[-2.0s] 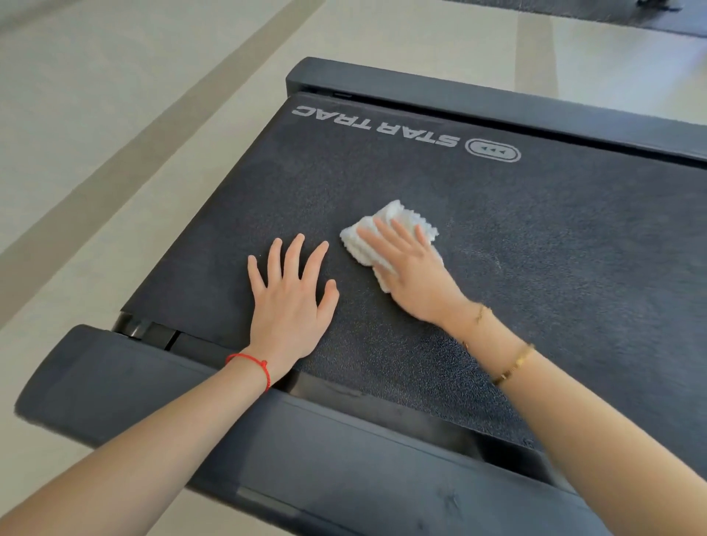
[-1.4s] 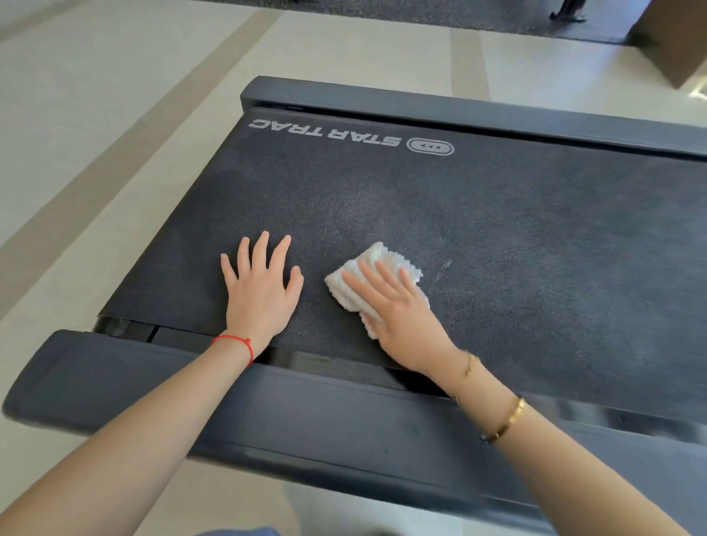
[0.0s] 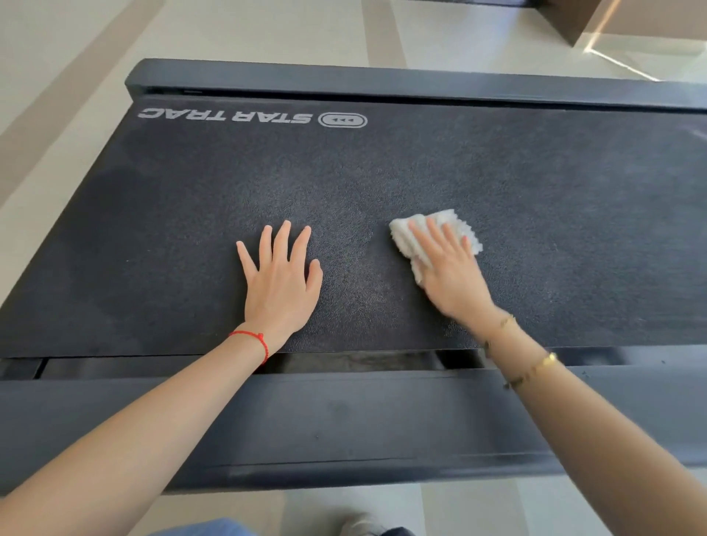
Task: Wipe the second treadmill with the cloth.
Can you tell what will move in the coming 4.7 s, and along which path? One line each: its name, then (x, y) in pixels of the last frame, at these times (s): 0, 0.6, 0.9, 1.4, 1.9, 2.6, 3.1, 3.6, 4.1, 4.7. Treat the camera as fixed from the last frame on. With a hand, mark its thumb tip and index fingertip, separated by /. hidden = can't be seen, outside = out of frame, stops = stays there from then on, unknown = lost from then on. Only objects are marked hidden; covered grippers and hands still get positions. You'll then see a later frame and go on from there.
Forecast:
grey and white striped cloth: (435, 241) (407, 190) (401, 149) (413, 175) (402, 258) (466, 288) (376, 282) (426, 223) (327, 240) (320, 261)
left hand: (312, 260)/(304, 227) (311, 261)/(302, 228) (312, 259)/(302, 226) (311, 259)/(301, 228) (311, 261)/(302, 228) (311, 263)/(302, 230) (310, 265)/(301, 231) (310, 264)/(301, 231) (276, 272)/(261, 238) (248, 290)/(240, 257)
right hand: (419, 259)/(415, 222) (398, 207)/(385, 178) (385, 163)/(383, 143) (403, 192)/(392, 163) (401, 284)/(382, 249) (454, 312)/(442, 268) (369, 310)/(349, 267) (407, 240)/(402, 207) (320, 264)/(299, 226) (328, 263)/(347, 228)

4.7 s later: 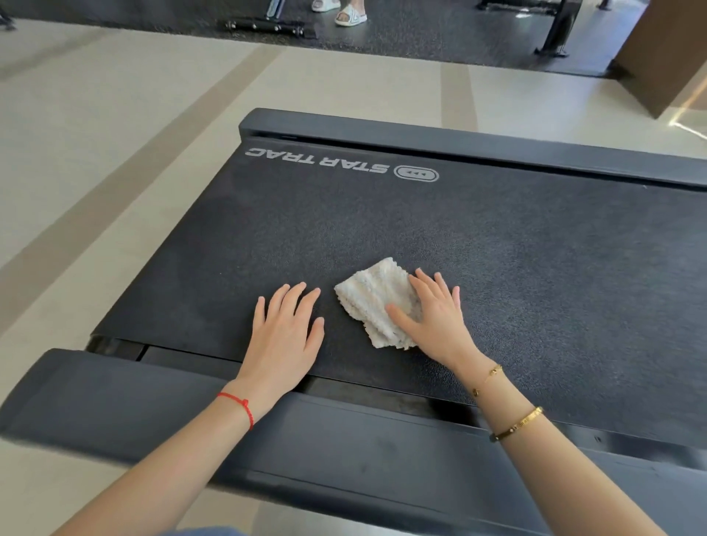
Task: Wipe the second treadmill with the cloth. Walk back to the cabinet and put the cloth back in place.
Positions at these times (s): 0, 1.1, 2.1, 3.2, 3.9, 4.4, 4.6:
grey and white striped cloth: (381, 302) (220, 196) hidden hidden hidden hidden hidden
left hand: (316, 318)/(313, 287) (67, 176)/(88, 166) unknown
right hand: (389, 305)/(410, 274) (242, 172)/(252, 176) unknown

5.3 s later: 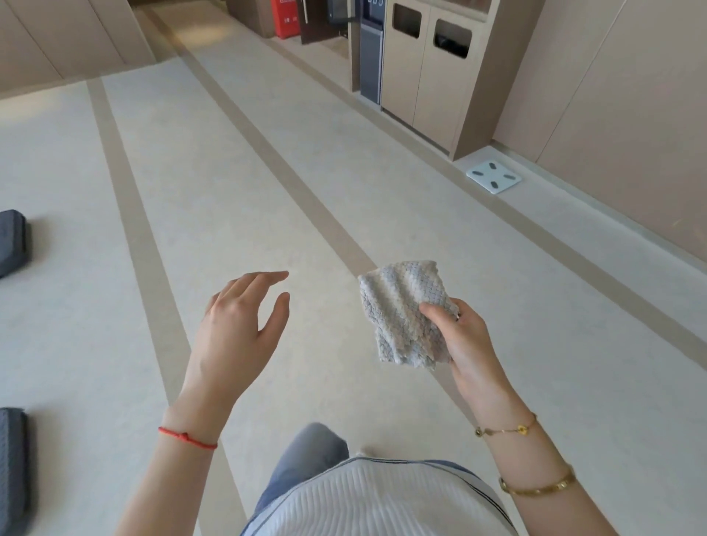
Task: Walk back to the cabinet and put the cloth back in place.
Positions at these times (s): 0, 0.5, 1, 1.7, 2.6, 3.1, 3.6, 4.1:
grey and white striped cloth: (407, 313) (360, 171) (354, 103) (385, 38) (426, 7) outside outside (473, 2)
left hand: (282, 298)/(284, 280) (284, 143)/(287, 136) (299, 73)/(302, 69) (346, 15)/(348, 12) outside outside outside outside
right hand: (420, 304)/(422, 301) (368, 164)/(370, 166) (361, 95)/(365, 99) (389, 32)/(391, 37) (431, 0)/(434, 6) outside outside/(481, 1) (475, 0)/(485, 2)

